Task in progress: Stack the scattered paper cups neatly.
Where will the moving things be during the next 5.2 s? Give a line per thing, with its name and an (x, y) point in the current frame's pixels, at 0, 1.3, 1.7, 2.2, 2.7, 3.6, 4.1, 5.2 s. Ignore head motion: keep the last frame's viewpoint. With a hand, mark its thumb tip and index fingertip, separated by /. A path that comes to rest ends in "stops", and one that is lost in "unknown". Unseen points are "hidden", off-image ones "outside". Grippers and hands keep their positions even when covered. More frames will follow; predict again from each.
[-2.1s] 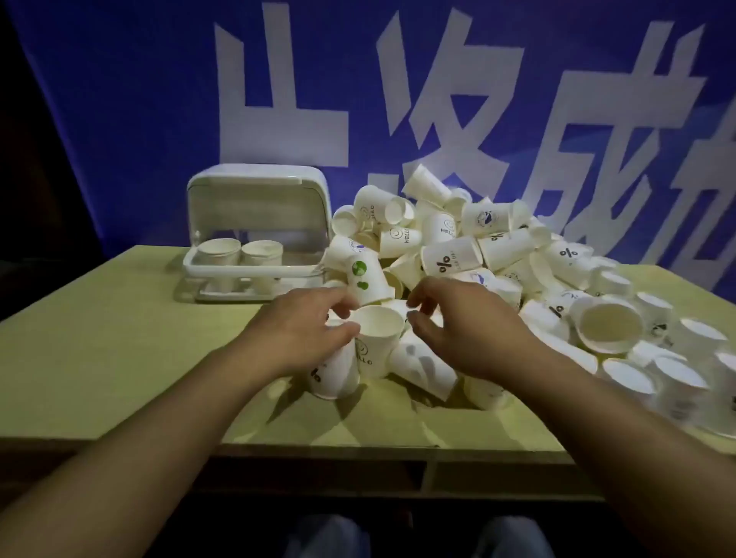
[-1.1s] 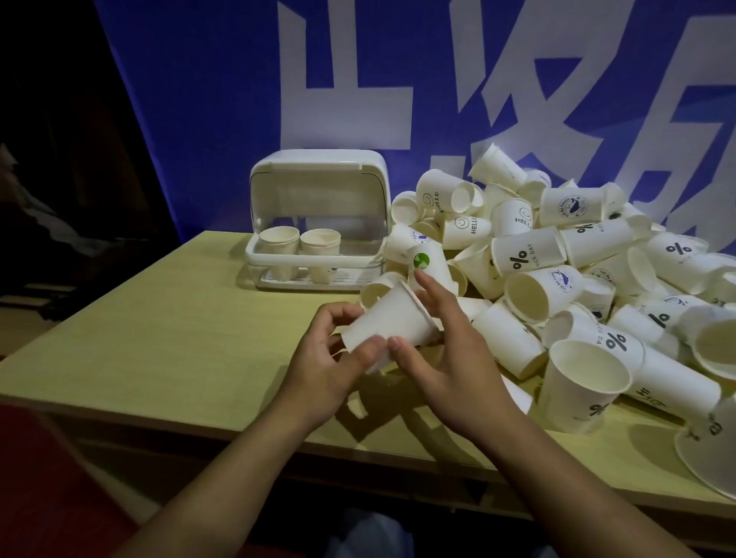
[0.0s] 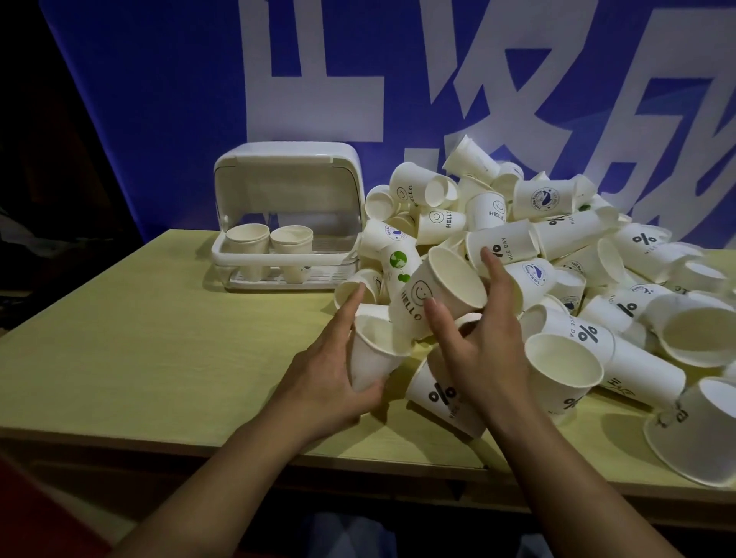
white paper cup with % logo (base of a cup stack): (375, 351) (417, 369) (461, 378) (487, 391) (586, 408) (653, 438) (641, 424) (595, 390)
white HELLO smiley paper cup: (435, 297) (428, 340) hidden hidden hidden hidden hidden hidden
white paper cup with % logo: (444, 397) (488, 308) (475, 329) hidden hidden hidden hidden hidden
white paper cup with black print: (560, 374) (560, 374) (560, 374) (585, 366) (627, 364) hidden hidden hidden
white Bear paper cup: (696, 431) (696, 431) (696, 431) (696, 431) (696, 431) outside (685, 358) hidden
white paper cup with blue whale logo: (693, 330) (693, 330) (693, 330) (693, 330) (693, 330) (693, 330) (693, 330) (695, 295)
left hand: (393, 386)/(361, 278) (432, 404)/(400, 285) (473, 403)/(454, 311) (499, 420)/(479, 305) (598, 446)/(586, 315) (656, 476)/(652, 356) (644, 465)/(640, 334) (624, 420)/(595, 299)
right hand: (428, 300)/(484, 246) (462, 341)/(527, 254) (509, 354)/(509, 312) (558, 380)/(620, 335) (609, 390)/(631, 328) outside (686, 387)/outside (669, 311)/outside

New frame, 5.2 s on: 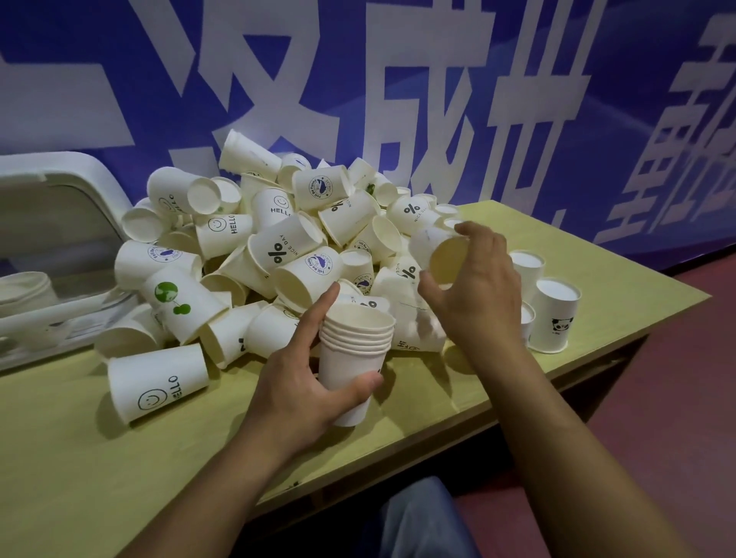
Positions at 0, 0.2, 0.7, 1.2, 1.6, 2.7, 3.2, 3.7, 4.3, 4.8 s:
white paper cup with % logo (base of a cup stack): (351, 374) (353, 373) (340, 389) (318, 386) (328, 387) (332, 380) (325, 377) (340, 367) (334, 360) (310, 373)
white paper cup with blue whale logo: (439, 251) (420, 265) (353, 335) hidden hidden hidden hidden hidden hidden hidden
white paper cup with small lettering: (419, 330) (419, 330) (419, 330) (404, 327) (421, 307) (339, 320) hidden hidden hidden hidden
white paper cup with % logo: (366, 301) (366, 301) (366, 301) (366, 301) (366, 301) (400, 343) (385, 335) (388, 285) (339, 305) hidden
white paper cup with blue whale logo: (308, 276) (308, 276) (308, 276) (308, 276) (308, 276) (308, 276) (308, 276) (308, 276) (308, 276) (372, 333)
left hand: (389, 387)/(341, 284) (387, 391)/(332, 280) (374, 409)/(341, 305) (350, 399)/(309, 301) (361, 404)/(319, 301) (365, 394)/(322, 305) (357, 386)/(316, 292) (368, 386)/(329, 277) (364, 379)/(316, 275) (341, 382)/(290, 297)
right hand: (418, 271)/(458, 227) (434, 269)/(460, 217) (355, 337)/(344, 299) (390, 351)/(398, 283) (409, 317)/(444, 256) (393, 324)/(420, 290) (413, 314)/(405, 300) (443, 262)/(432, 250) (376, 313)/(361, 301) (371, 320)/(397, 300)

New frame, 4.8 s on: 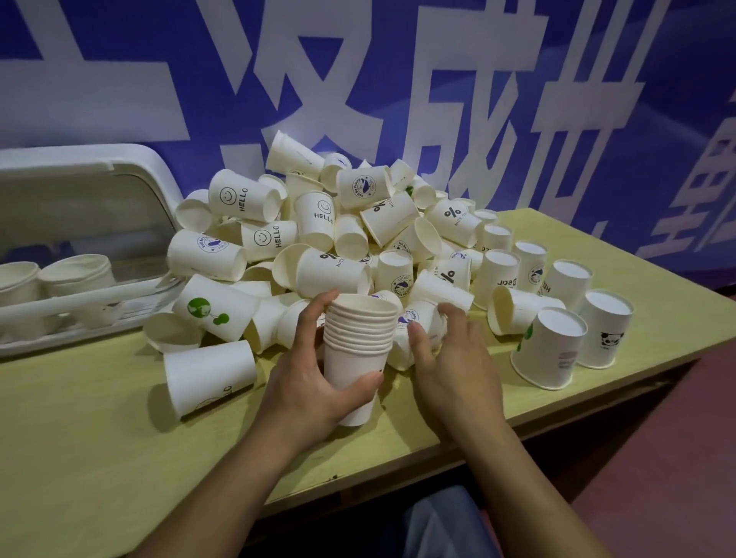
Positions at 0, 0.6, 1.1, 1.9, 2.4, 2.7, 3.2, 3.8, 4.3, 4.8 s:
white paper cup with % logo (base of a cup stack): (355, 368) (354, 367) (339, 380) (234, 391) (256, 392) (240, 381) (235, 381) (203, 401) (281, 387) (329, 375)
white paper cup with blue whale logo: (414, 334) (435, 287) (335, 296) hidden hidden hidden hidden hidden hidden hidden
white paper cup with % logo: (331, 274) (331, 274) (331, 274) (297, 262) (235, 292) (223, 302) hidden hidden hidden hidden
white HELLO smiley paper cup: (294, 324) (294, 324) (294, 324) (294, 324) (294, 324) (294, 324) (296, 305) (156, 290) (272, 308) hidden
white paper cup: hidden hidden hidden (314, 351) (314, 351) (314, 351) (314, 351) (314, 351) (386, 362) (425, 367)
left hand: (384, 380)/(340, 292) (377, 376)/(334, 289) (372, 388)/(293, 278) (268, 398)/(201, 305) (290, 395)/(183, 291) (275, 391)/(191, 294) (263, 390)/(181, 301) (243, 405)/(101, 308) (319, 400)/(216, 298) (358, 391)/(304, 289)
right hand: (414, 320)/(439, 303) (427, 301)/(473, 249) (356, 306)/(372, 251) (294, 277)/(314, 210) (254, 298)/(260, 243) (309, 294)/(289, 267) (281, 315)/(286, 265) (193, 302)/(211, 239) (358, 354)/(360, 313) (392, 376)/(424, 347)

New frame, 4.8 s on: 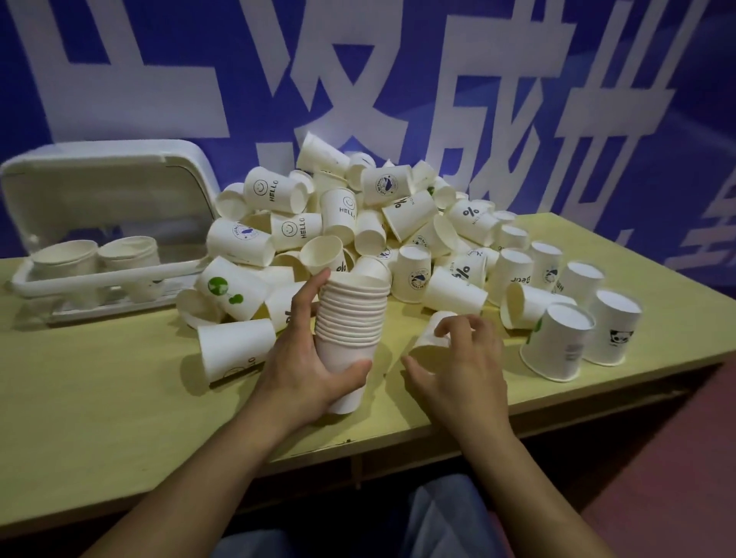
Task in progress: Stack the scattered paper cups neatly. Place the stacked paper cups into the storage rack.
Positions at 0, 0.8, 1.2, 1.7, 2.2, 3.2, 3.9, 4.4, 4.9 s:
white paper cup with % logo (base of a cup stack): (348, 347) (285, 293) (159, 274) (55, 195) (35, 216) (61, 243) (61, 243) (61, 243) (54, 247)
white paper cup: (435, 342) (259, 206) hidden hidden hidden hidden hidden hidden hidden
white HELLO smiley paper cup: (236, 349) (236, 349) (236, 349) (236, 349) (236, 349) (236, 349) (219, 354) (89, 182) (16, 184)
left hand: (373, 365)/(330, 268) (310, 337)/(231, 213) (196, 299)/(67, 192) (8, 252)/outside (32, 264)/outside (86, 268)/(52, 237) (128, 324)/(143, 290) (63, 266)/(47, 234) (71, 246)/outside
right hand: (405, 357)/(436, 332) (275, 202)/(257, 195) (106, 200)/(121, 162) (11, 181)/(49, 100) (3, 222)/(26, 150) (97, 242)/(82, 217) (229, 375)/(183, 342) (85, 188)/(91, 130) (17, 198)/(35, 151)

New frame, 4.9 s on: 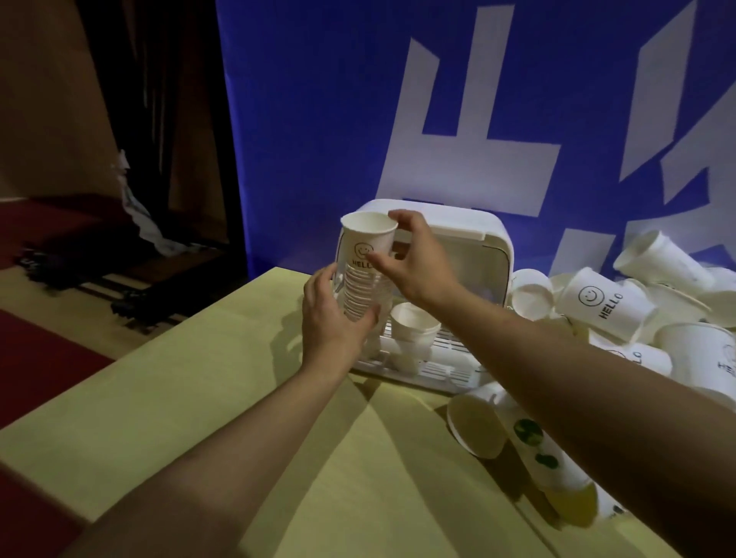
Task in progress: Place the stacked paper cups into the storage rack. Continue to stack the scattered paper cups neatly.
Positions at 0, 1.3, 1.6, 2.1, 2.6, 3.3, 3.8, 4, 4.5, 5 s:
white paper cup with % logo (base of a cup stack): (361, 297) (376, 276) (381, 269) (381, 263) (379, 263) (379, 279) stops
white HELLO smiley paper cup: (367, 242) (374, 252) (384, 247) hidden hidden hidden hidden hidden hidden hidden
white paper cup with green globe logo: (541, 443) (541, 443) (541, 443) (541, 443) (541, 443) (541, 443) (527, 427) (590, 408) (580, 410) (607, 467)
white paper cup with % logo: (587, 503) (587, 503) (587, 503) (587, 503) (587, 503) (587, 503) (587, 503) (587, 503) (587, 503) outside
left hand: (377, 304)/(334, 263) (401, 289)/(357, 271) (407, 285)/(372, 265) (388, 266)/(373, 256) (402, 273)/(361, 260) (419, 332)/(421, 311) (492, 399)/(498, 376) (514, 385)/(523, 373) (593, 386)/(572, 368) (655, 477)/(589, 381)
right hand: (364, 254)/(388, 213) (432, 249)/(438, 211) (437, 240)/(440, 206) (449, 230)/(441, 199) (450, 231)/(439, 199) (467, 315)/(450, 285) (525, 456)/(522, 381) (582, 423)/(627, 343) (644, 531)/(638, 451) outside/(664, 544)

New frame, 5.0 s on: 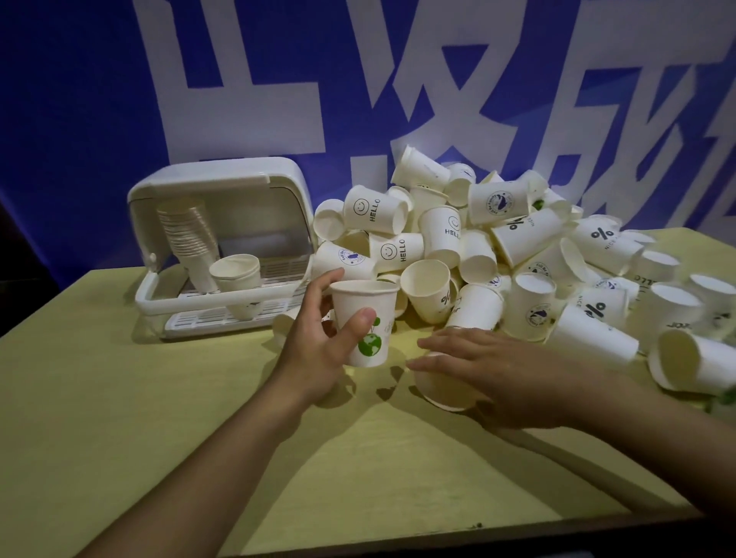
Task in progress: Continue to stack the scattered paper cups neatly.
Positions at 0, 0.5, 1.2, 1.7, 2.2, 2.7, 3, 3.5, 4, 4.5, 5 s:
white paper cup with green globe logo: (365, 322) (458, 359) (495, 353) (530, 366) (606, 384) (663, 416) (677, 426) (643, 403) (598, 373) (600, 380) (585, 369)
white paper cup with % logo: (449, 382) (553, 291) (492, 321) hidden hidden hidden hidden hidden hidden hidden hidden
white paper cup with black print: (591, 339) hidden hidden (614, 313) (657, 322) (728, 378) hidden hidden hidden hidden hidden
white paper cup with green globe logo: hidden outside outside outside outside outside outside (675, 354) hidden hidden hidden
white paper cup with small print: (693, 362) (693, 362) (693, 362) (693, 362) (693, 362) (693, 362) (693, 362) (693, 362) (676, 320) (615, 330) (602, 316)
left hand: (372, 313)/(345, 268) (485, 382)/(447, 286) (518, 363)/(496, 302) (556, 377)/(518, 275) (661, 398)/(599, 265) (711, 435)/(700, 339) (729, 446)/(693, 316) (680, 429)/(653, 308) (631, 388)/(599, 294) (642, 407)/(605, 291) (623, 383)/(579, 287)
right hand: (465, 406)/(406, 355) (548, 311)/(593, 242) (549, 320)/(545, 293) (598, 321)/(648, 261) (658, 348)/(675, 296) outside outside (735, 376)/(700, 344) (668, 356)/(705, 293) (650, 333)/(636, 308) (662, 299)/(710, 260)

